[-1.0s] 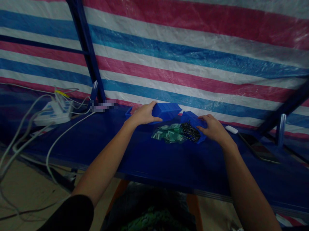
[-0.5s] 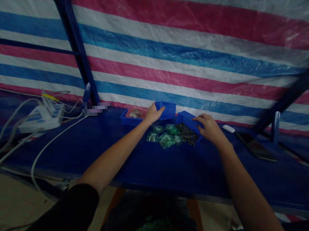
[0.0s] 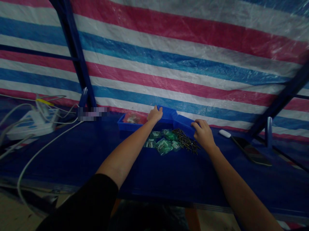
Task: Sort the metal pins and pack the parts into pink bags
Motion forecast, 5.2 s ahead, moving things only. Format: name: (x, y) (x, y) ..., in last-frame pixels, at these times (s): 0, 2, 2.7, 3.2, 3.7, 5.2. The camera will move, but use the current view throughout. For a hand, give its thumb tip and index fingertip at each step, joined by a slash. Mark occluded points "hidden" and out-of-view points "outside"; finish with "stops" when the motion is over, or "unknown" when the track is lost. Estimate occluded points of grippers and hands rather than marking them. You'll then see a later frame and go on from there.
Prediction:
blue plastic bin: (167, 117) (168, 123) (166, 124) stops
blue plastic bin: (185, 125) (192, 127) stops
stack of pink bags: (134, 119) (134, 119) (134, 119) (137, 119) (141, 119) (161, 136)
left hand: (162, 107)/(157, 107) (166, 126)/(173, 117) (133, 115)/(127, 105) unknown
right hand: (197, 130)/(190, 126) (200, 124)/(203, 121) (194, 120)/(193, 120) (183, 124)/(182, 126) (179, 126)/(177, 128) (163, 134)/(164, 122)

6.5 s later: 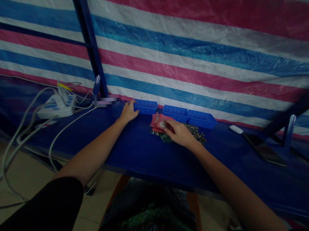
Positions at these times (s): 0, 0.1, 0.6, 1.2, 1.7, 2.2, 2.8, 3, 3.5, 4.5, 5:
pink bag of parts: hidden hidden hidden hidden (165, 126) (167, 123) (171, 121) (174, 118) (170, 120) (164, 114) (175, 109)
left hand: (139, 111)/(136, 103) (140, 108)/(137, 100) (169, 123)/(169, 118) (167, 125)/(167, 120) (164, 117)/(167, 113) (162, 111)/(165, 109) (168, 116)/(167, 116) (173, 116)/(173, 113) (172, 116)/(169, 115) (160, 100)/(161, 100) (164, 105)/(162, 106)
right hand: (165, 129)/(162, 121) (164, 130)/(162, 121) (166, 129)/(166, 119) (162, 135)/(163, 121) (163, 134)/(163, 126) (176, 119)/(172, 120) (174, 116)/(174, 117) (177, 114)/(177, 116) (184, 108)/(178, 111) (174, 116)/(174, 119) (183, 113)/(183, 112)

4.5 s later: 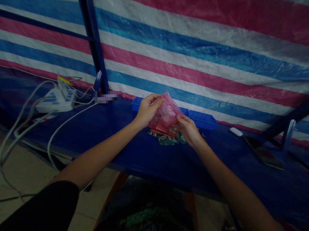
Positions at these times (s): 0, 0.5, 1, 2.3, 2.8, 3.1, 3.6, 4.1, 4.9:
pink bag of parts: (167, 113) (178, 109) (167, 112) (155, 89) (147, 101) hidden hidden hidden hidden
pink bag of parts: hidden hidden hidden (167, 124) (167, 124) (167, 124) (168, 125) (182, 114) (179, 113)
left hand: (164, 99)/(164, 99) (166, 104)/(164, 105) (167, 104)/(168, 102) (148, 89)/(148, 81) (144, 99)/(143, 93) unknown
right hand: (177, 116)/(176, 119) (185, 113)/(186, 112) (178, 123)/(171, 117) (175, 123)/(173, 113) (172, 125)/(171, 119) (169, 128)/(169, 123) (166, 134)/(168, 124) (188, 113)/(185, 117) (184, 115)/(185, 117)

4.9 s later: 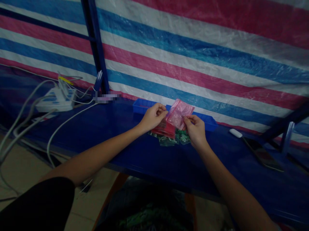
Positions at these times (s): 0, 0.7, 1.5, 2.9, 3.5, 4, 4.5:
pink bag of parts: (179, 114) (175, 117) (172, 110) (149, 99) (147, 103) (146, 105) (146, 105)
left hand: (167, 112)/(165, 112) (170, 119)/(177, 116) (168, 111)/(170, 111) (145, 97)/(143, 93) (152, 105)/(152, 105) (163, 114)/(164, 115) (164, 116)/(167, 120)
right hand: (184, 116)/(185, 118) (179, 118)/(175, 118) (173, 128)/(170, 114) (166, 132)/(165, 120) (164, 135)/(164, 122) (167, 132)/(169, 124) (168, 129)/(167, 124)

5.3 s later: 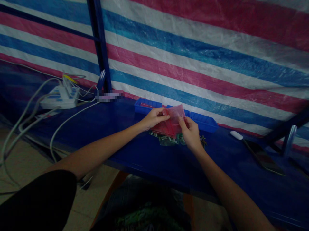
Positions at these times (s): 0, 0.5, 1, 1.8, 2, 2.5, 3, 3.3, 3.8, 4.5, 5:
pink bag of parts: (175, 114) (175, 119) (173, 115) (177, 114) (170, 117) (180, 116) (170, 119) (171, 114) (177, 116) (177, 111) (184, 113)
left hand: (171, 117)/(167, 118) (171, 116)/(169, 118) (171, 116)/(173, 115) (172, 111)/(173, 118) (168, 105)/(171, 115) (170, 122)/(179, 120) (166, 104)/(170, 118) (170, 115)/(172, 114) (178, 133)/(182, 127) (171, 116)/(172, 114) (169, 127)/(178, 123)
right hand: (180, 118)/(178, 124) (176, 124)/(174, 118) (177, 128)/(172, 120) (181, 121)/(176, 116) (180, 127)/(170, 117) (187, 114)/(176, 117) (182, 129)/(174, 121) (182, 127)/(176, 120) (181, 119)/(178, 119) (175, 122)/(173, 118) (179, 120)/(177, 121)

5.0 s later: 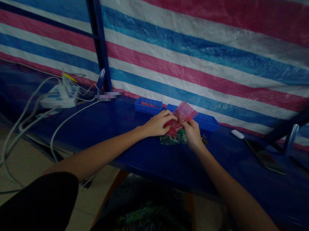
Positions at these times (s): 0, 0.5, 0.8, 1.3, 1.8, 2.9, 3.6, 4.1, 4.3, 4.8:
pink bag of parts: (185, 112) (174, 119) (172, 121) (161, 110) (149, 104) stops
pink bag of parts: hidden hidden hidden (160, 128) (164, 129) (176, 121) (175, 115) (177, 119) (179, 117) (171, 118)
left hand: (170, 126)/(178, 122) (174, 124)/(175, 126) (168, 106)/(170, 119) (156, 104)/(157, 104) (166, 123)/(166, 122) (176, 125)/(179, 124) (173, 113)/(176, 119) (171, 121)/(173, 121) (173, 130)/(177, 128) (168, 106)/(173, 118)
right hand: (180, 119)/(178, 120) (178, 124)/(170, 117) (178, 125)/(171, 116) (172, 129)/(166, 121) (167, 133)/(164, 126) (180, 116)/(171, 126) (175, 126)/(167, 120) (183, 115)/(176, 127) (179, 118)/(176, 124) (180, 125)/(171, 117)

